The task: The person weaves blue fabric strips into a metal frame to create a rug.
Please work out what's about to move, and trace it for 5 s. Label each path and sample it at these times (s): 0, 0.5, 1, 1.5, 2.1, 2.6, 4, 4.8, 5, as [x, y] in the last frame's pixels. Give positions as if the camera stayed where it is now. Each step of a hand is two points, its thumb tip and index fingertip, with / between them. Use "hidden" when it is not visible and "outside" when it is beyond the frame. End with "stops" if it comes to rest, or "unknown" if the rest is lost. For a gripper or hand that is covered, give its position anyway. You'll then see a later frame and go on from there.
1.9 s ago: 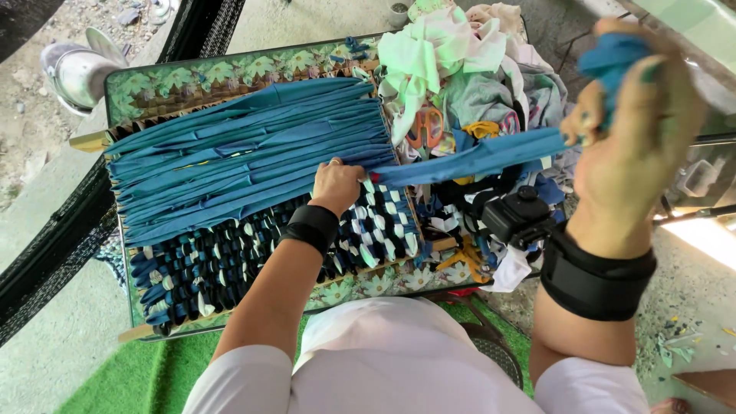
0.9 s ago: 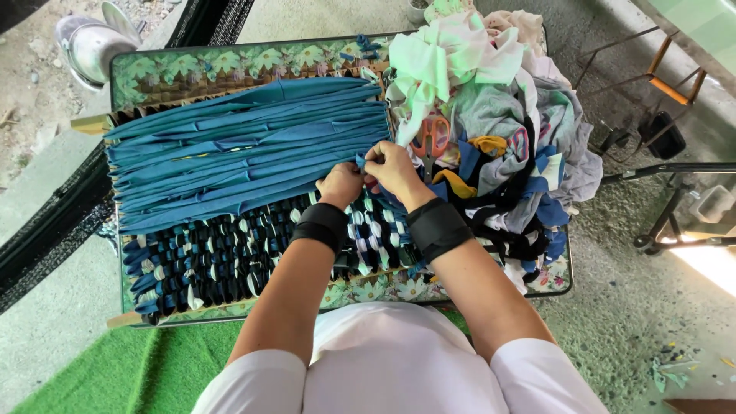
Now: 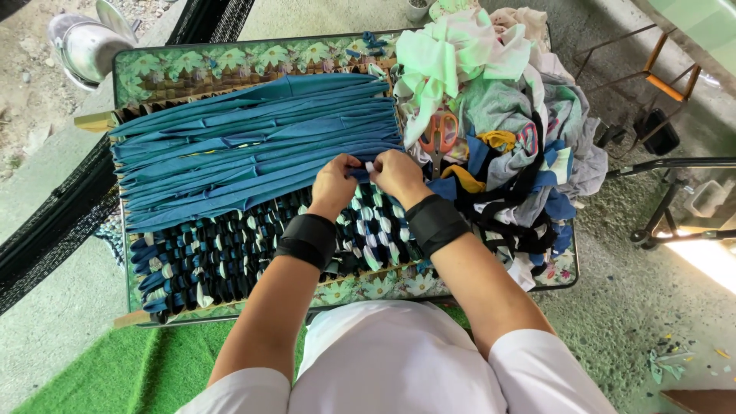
blue fabric strip: [359, 174] [264, 197] [239, 196] [233, 184] [248, 209] [237, 208] [443, 186] [382, 175] [382, 172]
left hand: [349, 177]/[356, 163] [138, 229]/[130, 233] [92, 213]/[99, 209] [73, 193]/[85, 194] [103, 238]/[111, 238] [81, 250]/[93, 250] [394, 175]/[381, 177] [384, 176]/[376, 172] [382, 179]/[378, 167]
right hand: [369, 173]/[378, 172] [378, 172]/[386, 172] [377, 176]/[382, 170] [379, 170]/[382, 168] [384, 175]/[384, 176] [374, 165]/[372, 160] [453, 153]/[463, 139] [383, 187]/[381, 181] [384, 177]/[390, 178]

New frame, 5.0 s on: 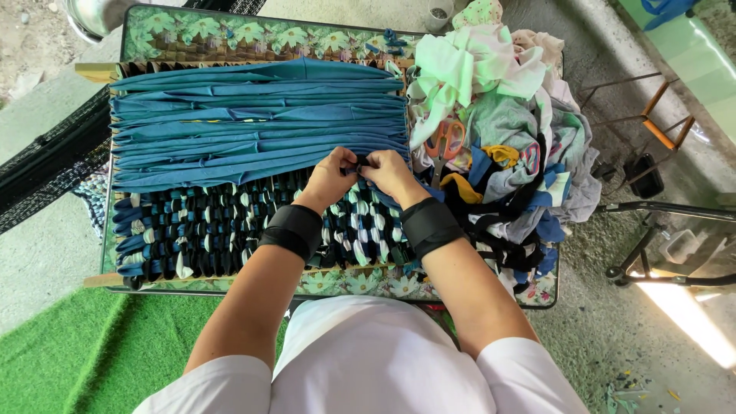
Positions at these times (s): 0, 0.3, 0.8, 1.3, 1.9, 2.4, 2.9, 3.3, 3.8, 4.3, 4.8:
blue fabric strip: [358, 164] [335, 168] [217, 178] [212, 169] [286, 150] [473, 178] [361, 161] [349, 171] [331, 178] [246, 180] [243, 181]
left hand: [356, 171]/[355, 159] [302, 167]/[312, 160] [41, 197]/[57, 189] [53, 180]/[66, 174] [303, 140]/[300, 127] [347, 171]/[349, 171] [352, 170]/[344, 168] [337, 174]/[344, 163] [301, 185]/[305, 185] [106, 197]/[117, 194] [109, 197]/[120, 193]
right hand: [359, 170]/[365, 172] [364, 165]/[372, 166] [357, 161]/[365, 161] [363, 163]/[365, 161] [308, 128]/[295, 99] [618, 135]/[633, 125] [366, 156]/[366, 149] [350, 170]/[351, 168] [362, 163]/[373, 166] [366, 154]/[376, 156] [357, 157]/[367, 156]

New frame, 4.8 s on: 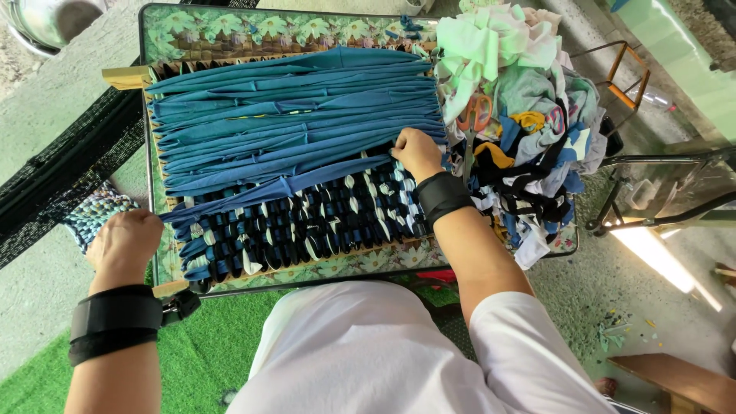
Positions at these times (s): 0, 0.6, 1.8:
blue fabric strip: [279, 187] [300, 182] [476, 157]
left hand: [148, 219]/[153, 214] [215, 197]/[219, 194] [384, 160]/[370, 158]
right hand: [391, 152]/[399, 150] [424, 136]/[430, 135] [486, 121]/[490, 111]

